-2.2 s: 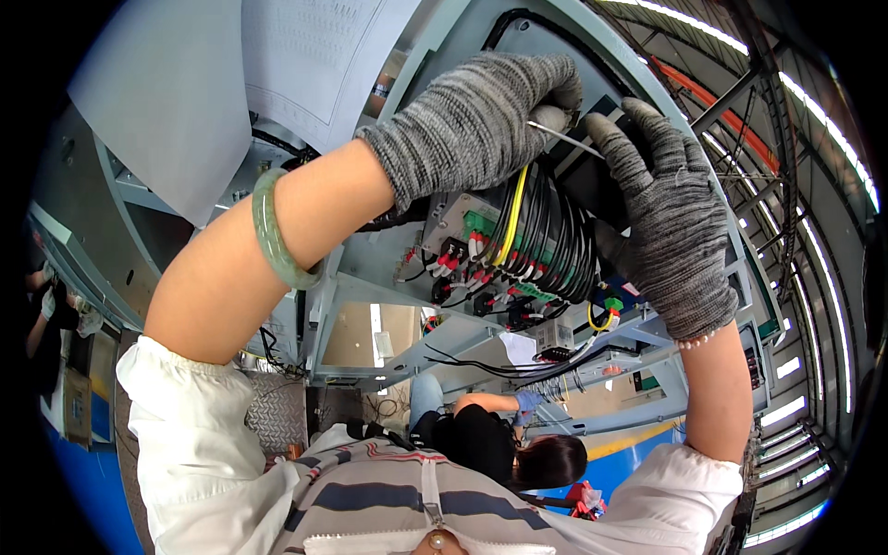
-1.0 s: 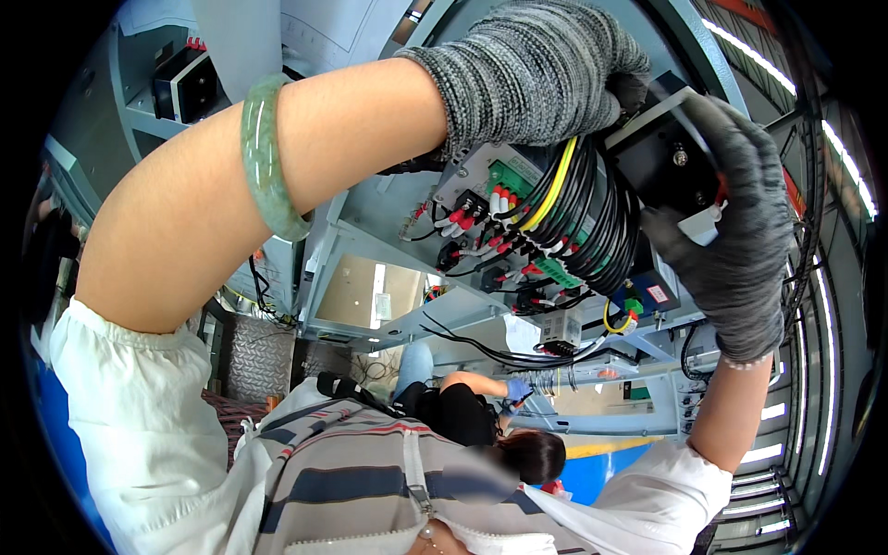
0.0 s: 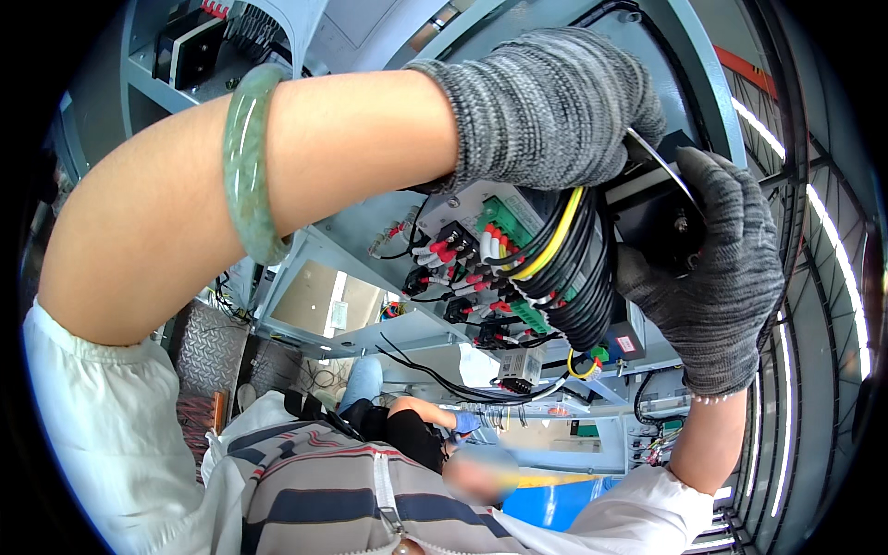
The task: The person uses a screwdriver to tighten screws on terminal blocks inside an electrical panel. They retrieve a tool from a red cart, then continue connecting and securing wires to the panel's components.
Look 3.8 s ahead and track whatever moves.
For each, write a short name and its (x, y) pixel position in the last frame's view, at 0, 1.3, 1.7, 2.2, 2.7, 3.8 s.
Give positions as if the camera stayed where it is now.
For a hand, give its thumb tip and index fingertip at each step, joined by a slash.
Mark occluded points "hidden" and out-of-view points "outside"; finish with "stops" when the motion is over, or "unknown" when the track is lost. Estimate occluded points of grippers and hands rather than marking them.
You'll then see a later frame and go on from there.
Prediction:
orange-handled screwdriver: (677, 180) (684, 178) (709, 198) (642, 220) (654, 234) (653, 243)
left hand: (610, 148)/(628, 134) (615, 150)/(619, 137) (610, 157)/(615, 143) (601, 166)/(589, 150) (588, 160)/(582, 145) (599, 161)/(596, 140)
right hand: (627, 245)/(683, 155) (619, 258)/(689, 166) (647, 280)/(720, 191) (648, 283)/(655, 165) (628, 273)/(667, 173) (634, 263)/(669, 171)

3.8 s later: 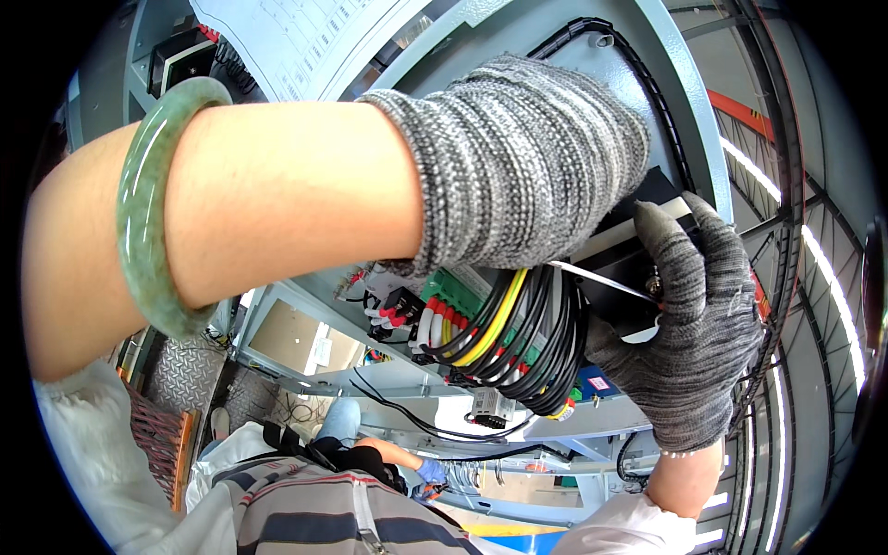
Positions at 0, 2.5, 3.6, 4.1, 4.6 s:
orange-handled screwdriver: (630, 290) (631, 293) (630, 310) (622, 299) (633, 299)
left hand: (571, 202)/(570, 179) (567, 202)/(572, 176) (541, 232)/(576, 211) (567, 203)/(559, 187) (589, 209)/(586, 192)
right hand: (610, 313)/(646, 209) (604, 307)/(644, 214) (600, 319)/(642, 229) (593, 315)/(638, 223) (582, 315)/(647, 226)

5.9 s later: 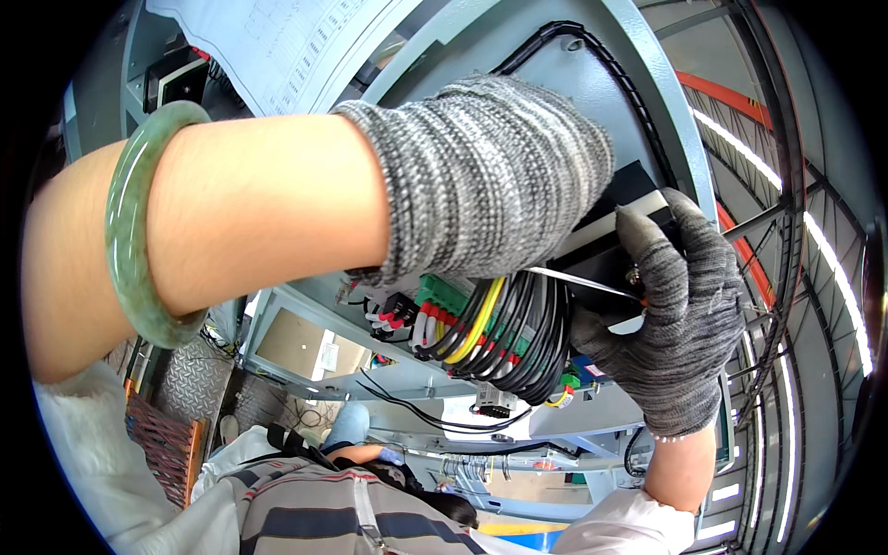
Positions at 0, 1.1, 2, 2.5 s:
orange-handled screwdriver: (617, 293) (627, 384) (591, 282) (598, 272)
left hand: (533, 201)/(531, 188) (547, 177)/(551, 171) (554, 175)/(560, 174) (548, 173)/(560, 172)
right hand: (595, 306)/(627, 218) (620, 412)/(631, 374) (584, 357)/(588, 309) (599, 335)/(604, 279)

